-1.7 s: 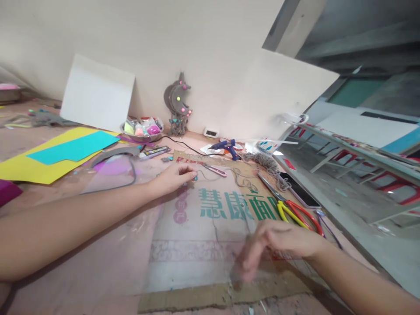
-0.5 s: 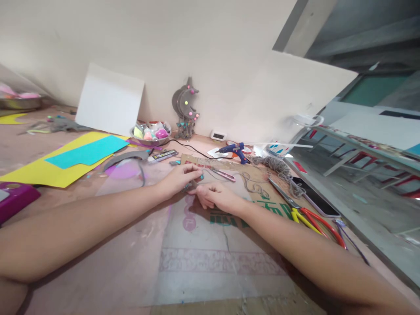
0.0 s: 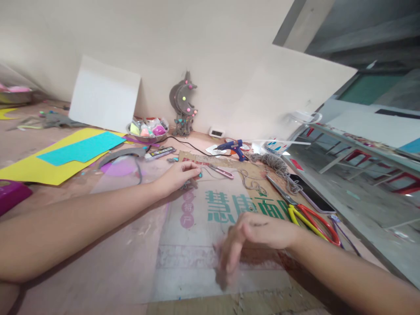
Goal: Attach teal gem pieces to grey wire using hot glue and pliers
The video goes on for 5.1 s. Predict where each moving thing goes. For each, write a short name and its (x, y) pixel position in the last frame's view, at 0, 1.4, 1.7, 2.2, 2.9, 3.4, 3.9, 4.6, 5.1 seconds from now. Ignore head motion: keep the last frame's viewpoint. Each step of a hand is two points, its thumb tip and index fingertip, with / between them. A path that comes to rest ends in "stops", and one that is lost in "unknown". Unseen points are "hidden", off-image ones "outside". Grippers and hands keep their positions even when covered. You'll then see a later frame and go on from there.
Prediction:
small teal piece wrapped with grey yarn: (199, 175) (206, 182) stops
pink-handled thread snips: (221, 171) (221, 171) (221, 171) (221, 171) (221, 171) (221, 171) (218, 170) (228, 156) (225, 163)
left hand: (205, 171)/(199, 175) (205, 184)/(207, 185) (205, 179)/(204, 183) (207, 181)/(206, 185) (208, 183)/(204, 188) (205, 181)/(203, 186) stops
right hand: (238, 222)/(219, 265) (213, 179)/(212, 182) (213, 178)/(213, 181) (212, 179)/(210, 183) (211, 182)/(209, 184) (210, 182)/(210, 185) (224, 169)/(221, 168) (232, 159)/(227, 160) unknown

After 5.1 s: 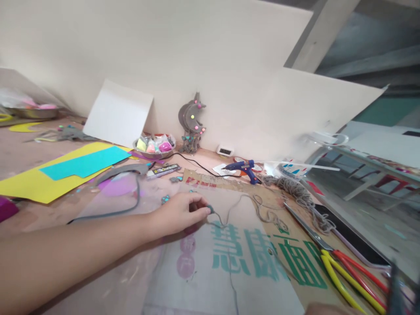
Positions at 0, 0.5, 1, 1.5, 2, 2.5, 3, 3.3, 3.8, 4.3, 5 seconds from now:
pink-handled thread snips: (234, 188) (231, 197) (227, 206) (222, 208) (221, 210) (222, 210) (224, 207) (222, 208) (222, 209) (224, 206) (226, 203)

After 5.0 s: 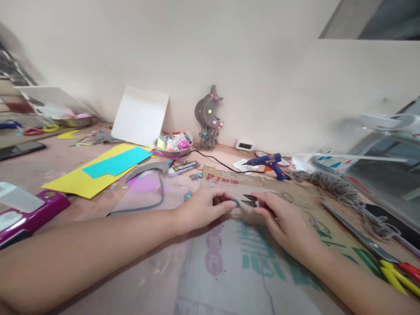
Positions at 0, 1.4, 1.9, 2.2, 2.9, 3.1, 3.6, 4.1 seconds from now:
pink-handled thread snips: (253, 201) (252, 204) (249, 205) stops

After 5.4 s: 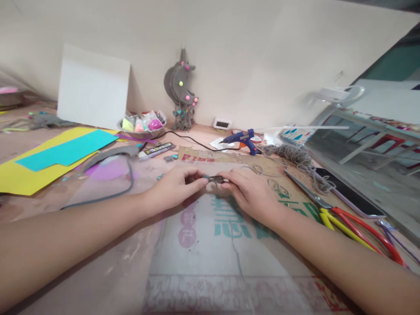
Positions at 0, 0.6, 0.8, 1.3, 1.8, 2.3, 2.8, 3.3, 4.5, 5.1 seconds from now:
small teal piece wrapped with grey yarn: (205, 178) (206, 177) (207, 176) (210, 180) (200, 166) (199, 167) (202, 167) (210, 180) (212, 182) (211, 184)
pink-handled thread snips: (219, 179) (226, 176) (236, 178) (231, 190) (237, 158) (226, 162) stops
left hand: (207, 181)/(205, 188) (207, 180)/(207, 188) (207, 178)/(207, 189) (210, 181)/(206, 191) (203, 167)/(200, 174) (202, 168)/(200, 172) (202, 168)/(201, 174) (209, 181)/(207, 188) (210, 180)/(208, 192) (210, 182)/(210, 193)
right hand: (225, 184)/(218, 177) (229, 179)/(221, 171) (226, 184)/(225, 171) (224, 187)/(218, 186) (237, 164)/(233, 157) (234, 171)/(238, 186) (219, 207)/(212, 216) (217, 183)/(213, 172) (220, 182)/(216, 180) (220, 184)/(217, 185)

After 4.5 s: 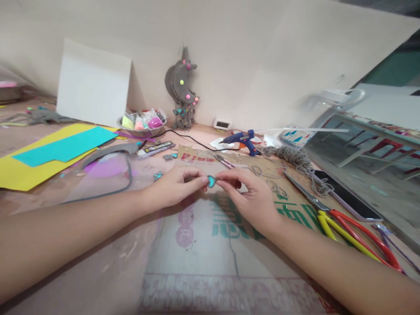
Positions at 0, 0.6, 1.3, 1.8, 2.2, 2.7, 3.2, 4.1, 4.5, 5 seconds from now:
small teal piece wrapped with grey yarn: (211, 181) (210, 184) (208, 182) (207, 181) (206, 178) (205, 178) stops
pink-handled thread snips: (224, 161) (224, 161) (224, 161) (227, 162) (226, 167) (244, 148) (222, 175) (218, 178) stops
left hand: (209, 179)/(207, 191) (209, 181)/(209, 192) (211, 187)/(210, 186) (209, 184)/(207, 190) (209, 182)/(206, 187) (207, 182)/(205, 187) (205, 180)/(206, 182) stops
right hand: (219, 182)/(215, 179) (218, 184)/(216, 184) (218, 183)/(215, 184) (235, 165)/(230, 158) (231, 172)/(230, 171) (251, 154)/(241, 146) (227, 180)/(218, 171) (226, 181)/(217, 176) stops

